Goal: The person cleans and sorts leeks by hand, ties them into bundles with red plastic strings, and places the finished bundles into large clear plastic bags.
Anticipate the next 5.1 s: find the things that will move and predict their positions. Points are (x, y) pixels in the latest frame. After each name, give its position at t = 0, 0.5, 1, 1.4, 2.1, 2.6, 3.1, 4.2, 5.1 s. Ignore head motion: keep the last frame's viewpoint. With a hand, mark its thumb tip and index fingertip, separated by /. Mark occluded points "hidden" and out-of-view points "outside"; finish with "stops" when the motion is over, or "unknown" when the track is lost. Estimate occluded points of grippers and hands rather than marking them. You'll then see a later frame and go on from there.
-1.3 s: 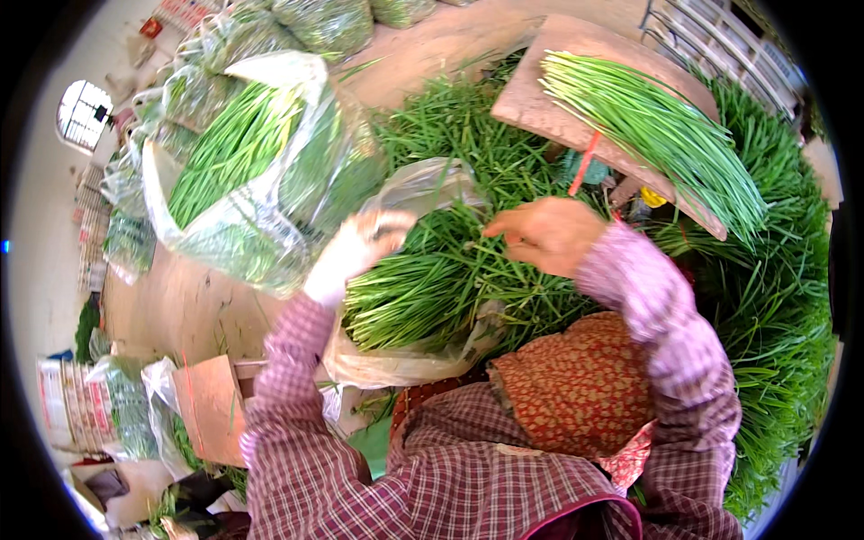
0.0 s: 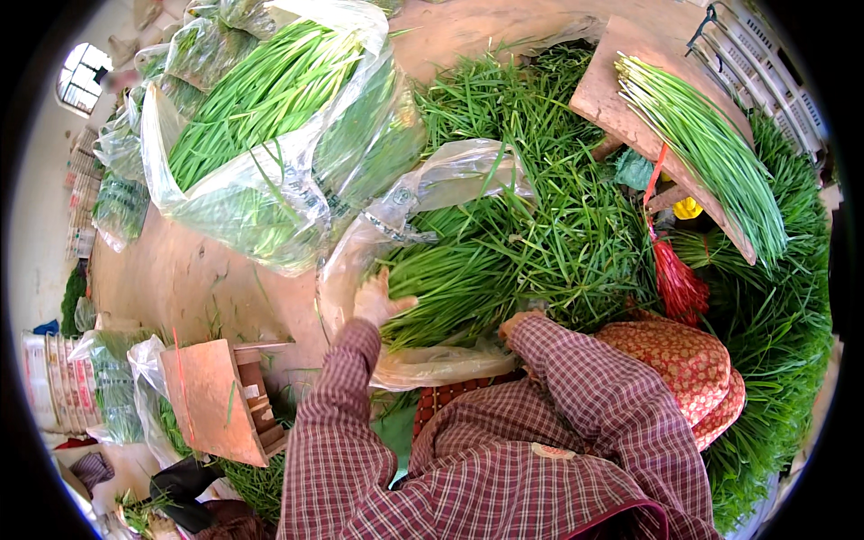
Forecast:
bunch of untrimmed green leeks: (450, 281) (450, 281) (450, 281) (430, 289) (453, 264) (470, 258) (461, 263) (647, 191) (525, 253)
left hand: (416, 305)/(379, 267) (425, 350)/(396, 311) (421, 349)/(397, 317) (400, 322)/(385, 299) (417, 241)/(428, 237) (460, 314)/(433, 229) (463, 275)/(453, 242) (383, 346)/(399, 303) (450, 321)/(492, 315)
right hand: (516, 343)/(507, 334) (513, 338)/(503, 329) (506, 333)/(499, 321) (440, 324)/(425, 261) (455, 286)/(445, 237) (461, 274)/(461, 229) (442, 286)/(448, 218) (715, 132)/(709, 97) (622, 102)/(555, 105)

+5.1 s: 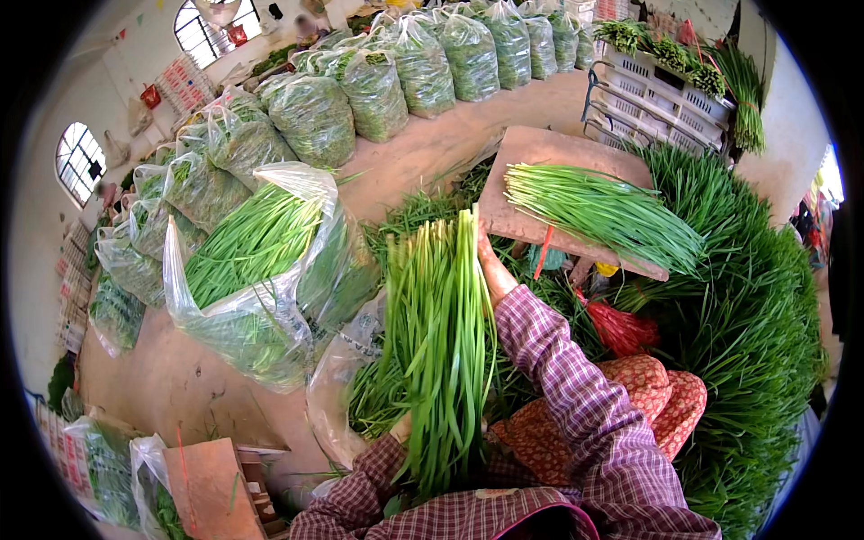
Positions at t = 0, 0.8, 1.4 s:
bunch of untrimmed green leeks: (440, 337) (448, 375) (388, 317)
left hand: (407, 401)/(440, 393) (452, 379)/(460, 376) (394, 383)/(380, 351)
right hand: (483, 217)/(453, 231) (449, 352)/(471, 328) (438, 312)/(464, 274)

